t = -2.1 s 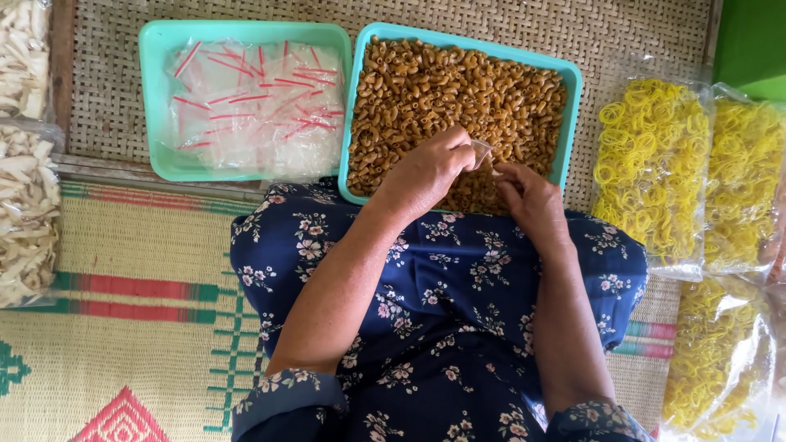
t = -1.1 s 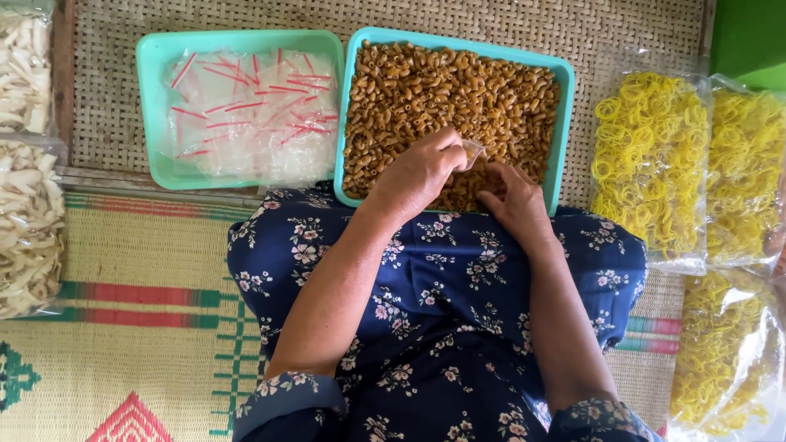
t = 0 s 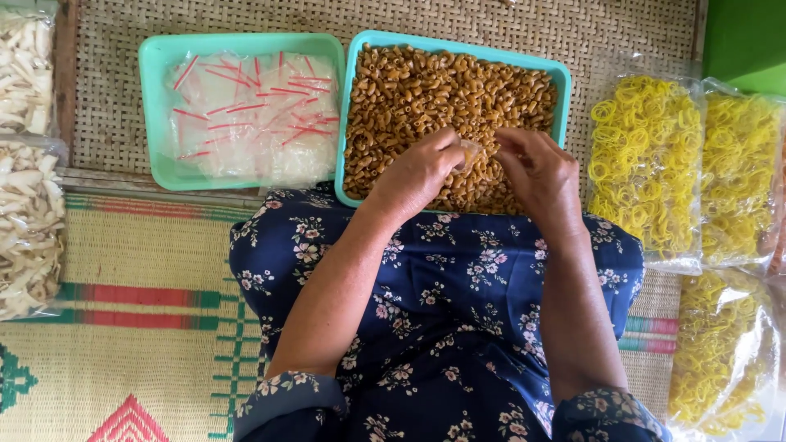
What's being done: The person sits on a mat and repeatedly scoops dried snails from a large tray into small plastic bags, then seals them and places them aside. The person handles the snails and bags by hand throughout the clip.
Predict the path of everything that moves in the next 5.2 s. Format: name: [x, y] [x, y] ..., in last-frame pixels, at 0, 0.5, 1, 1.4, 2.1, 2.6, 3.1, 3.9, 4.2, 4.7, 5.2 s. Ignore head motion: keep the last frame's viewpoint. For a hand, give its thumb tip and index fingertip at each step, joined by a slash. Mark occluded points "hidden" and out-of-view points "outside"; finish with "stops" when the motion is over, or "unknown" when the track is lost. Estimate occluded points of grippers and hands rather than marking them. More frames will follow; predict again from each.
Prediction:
right hand: [497, 153]/[499, 132] [481, 191]/[487, 164] [497, 176]/[492, 168] [482, 146]/[480, 127] [479, 198]/[488, 173] [485, 182]/[482, 170] [487, 149]/[478, 127] [482, 191]/[479, 183] [474, 194]/[475, 182] [493, 159]/[492, 154] [513, 170]/[520, 140]

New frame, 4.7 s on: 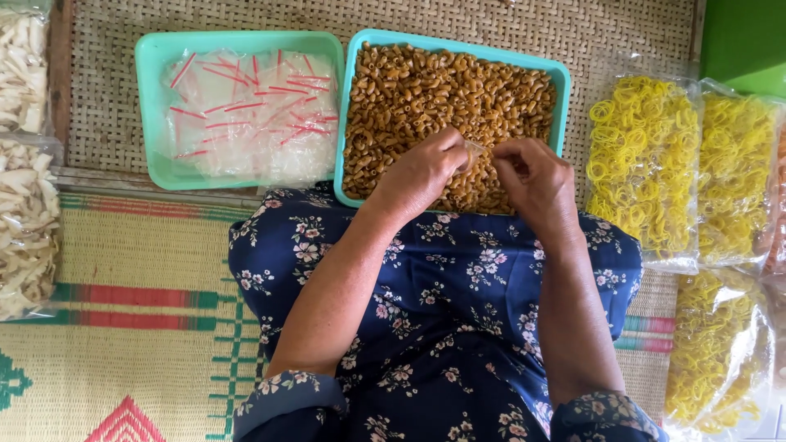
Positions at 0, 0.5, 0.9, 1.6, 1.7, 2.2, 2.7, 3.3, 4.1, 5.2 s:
right hand: [495, 158]/[494, 154] [514, 170]/[521, 140] [491, 174]/[497, 143] [500, 156]/[502, 147] [490, 150]/[487, 144] [506, 187]/[514, 160] [484, 179]/[485, 163] [496, 148]/[490, 136] [481, 201]/[492, 166] [497, 161]/[501, 138]

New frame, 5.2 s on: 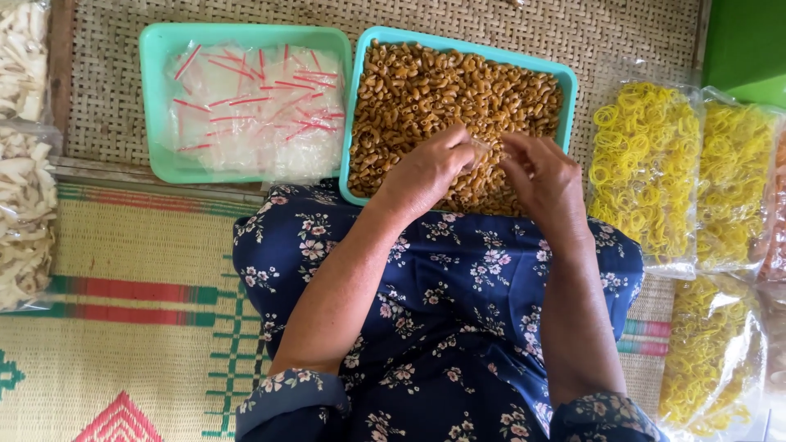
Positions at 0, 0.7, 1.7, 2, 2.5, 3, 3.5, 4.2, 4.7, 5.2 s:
small clear zip bag with red strip: [475, 153] [477, 156] [478, 155] [480, 147] [468, 148] [466, 146] [463, 142] [477, 145] [478, 147] [477, 153]
left hand: [463, 157]/[456, 176] [461, 161]/[454, 177] [460, 156]/[459, 176] [465, 149]/[456, 170] [454, 148]/[446, 170] [452, 148]/[455, 164] [447, 141]/[455, 153] [475, 159]/[483, 102] [477, 147]/[479, 128] [483, 138]/[482, 131]
right hand: [502, 161]/[507, 138] [480, 180]/[479, 165] [499, 182]/[507, 154] [483, 193]/[497, 159] [496, 179]/[491, 171] [488, 136]/[478, 130] [475, 140]/[465, 130] [479, 154]/[488, 146] [486, 144]/[494, 120] [482, 144]/[484, 137]

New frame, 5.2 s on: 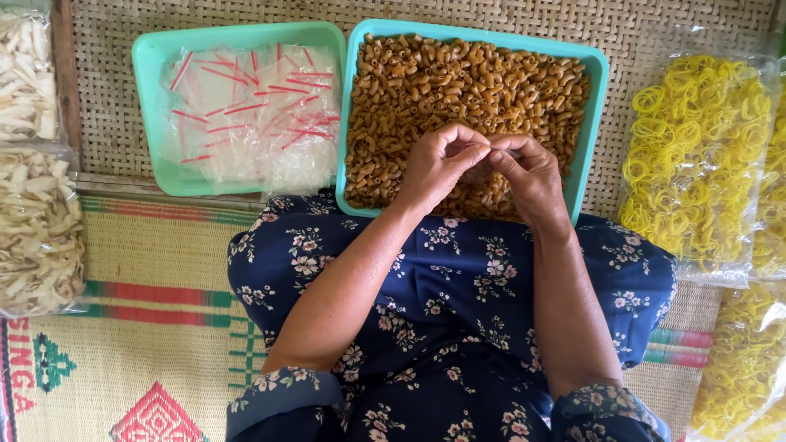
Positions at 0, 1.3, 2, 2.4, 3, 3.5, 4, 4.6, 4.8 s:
small clear zip bag with red strip: [481, 167] outside outside outside stops
left hand: [489, 151]/[489, 142] [480, 160]/[485, 136] [462, 179]/[481, 144] [471, 173]/[482, 151] [413, 136]/[416, 110] [302, 109]/[270, 79] [288, 111]/[253, 66] [294, 103]/[276, 87] [269, 95]/[266, 91]
right hand: [491, 153]/[493, 145] outside outside [636, 3]/outside [664, 157]/[664, 141] [662, 155]/[667, 139] [653, 151]/[657, 136] [649, 152]/[652, 139] [646, 154]/[649, 140]

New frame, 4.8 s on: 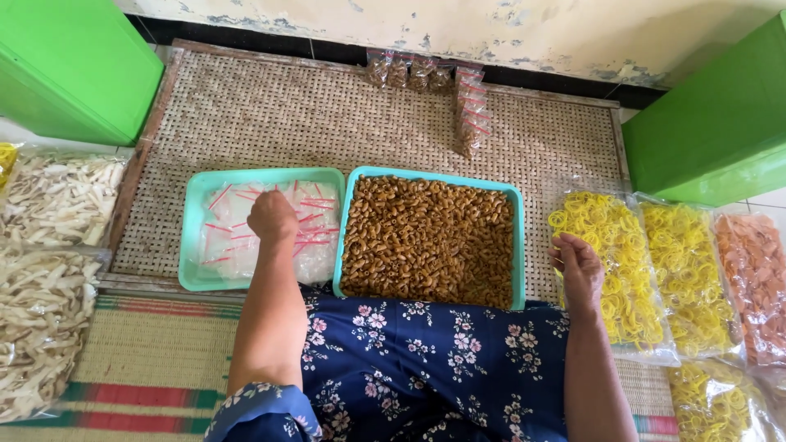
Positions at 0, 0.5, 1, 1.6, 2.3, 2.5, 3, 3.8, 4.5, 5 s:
small clear zip bag with red strip: [273, 196] [418, 216] [448, 253] [449, 252] [433, 263] [434, 262] [437, 262] [435, 265] [444, 269] [451, 258]
left hand: [282, 212]/[280, 210] [415, 212]/[409, 215] [441, 242]/[436, 248] [465, 266]/[453, 234] [435, 242]/[435, 241] [439, 245]/[439, 243] [445, 254]/[438, 252] [448, 256]/[441, 254] [451, 264]/[447, 266] [445, 264]/[442, 270]
right hand: [565, 244]/[564, 235] [480, 246]/[476, 229] [462, 245]/[455, 233] [461, 254]/[459, 243] [455, 259]/[454, 242] [454, 263]/[452, 246] [451, 259]/[454, 235] [455, 267]/[456, 257] [457, 256]/[460, 254] [451, 256]/[449, 252]

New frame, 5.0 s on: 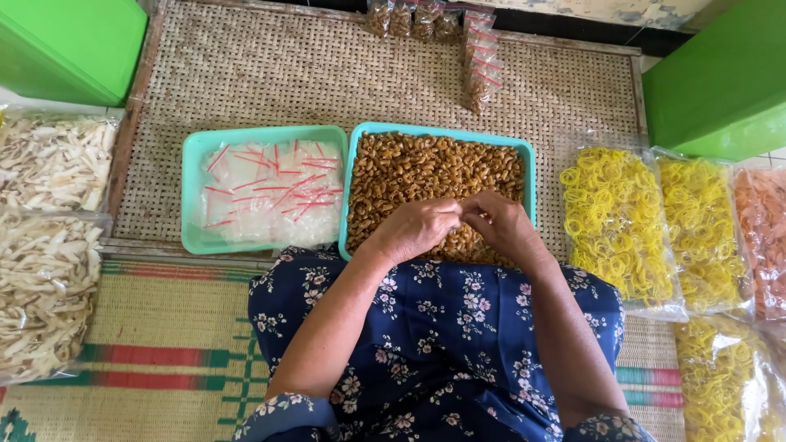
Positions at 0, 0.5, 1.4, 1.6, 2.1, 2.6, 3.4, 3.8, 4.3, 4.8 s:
small clear zip bag with red strip: [459, 219] [431, 191] [446, 194] [462, 193] [461, 204] [453, 206] [454, 199] stops
left hand: [453, 224]/[450, 231] [417, 195]/[423, 201] [433, 197]/[437, 202] [449, 201]/[451, 208] [447, 207]/[456, 216] [442, 210]/[452, 216] [442, 207]/[446, 211] [443, 207]/[455, 212] [432, 202]/[443, 209] [433, 204]/[438, 210]
right hand: [459, 216]/[457, 212] [452, 226]/[454, 202] [473, 244]/[468, 235] [477, 243]/[472, 236] [486, 213]/[480, 207] [464, 197]/[453, 185] [467, 241]/[465, 232] [471, 199]/[463, 192] [487, 213]/[490, 191] [470, 226]/[467, 219]

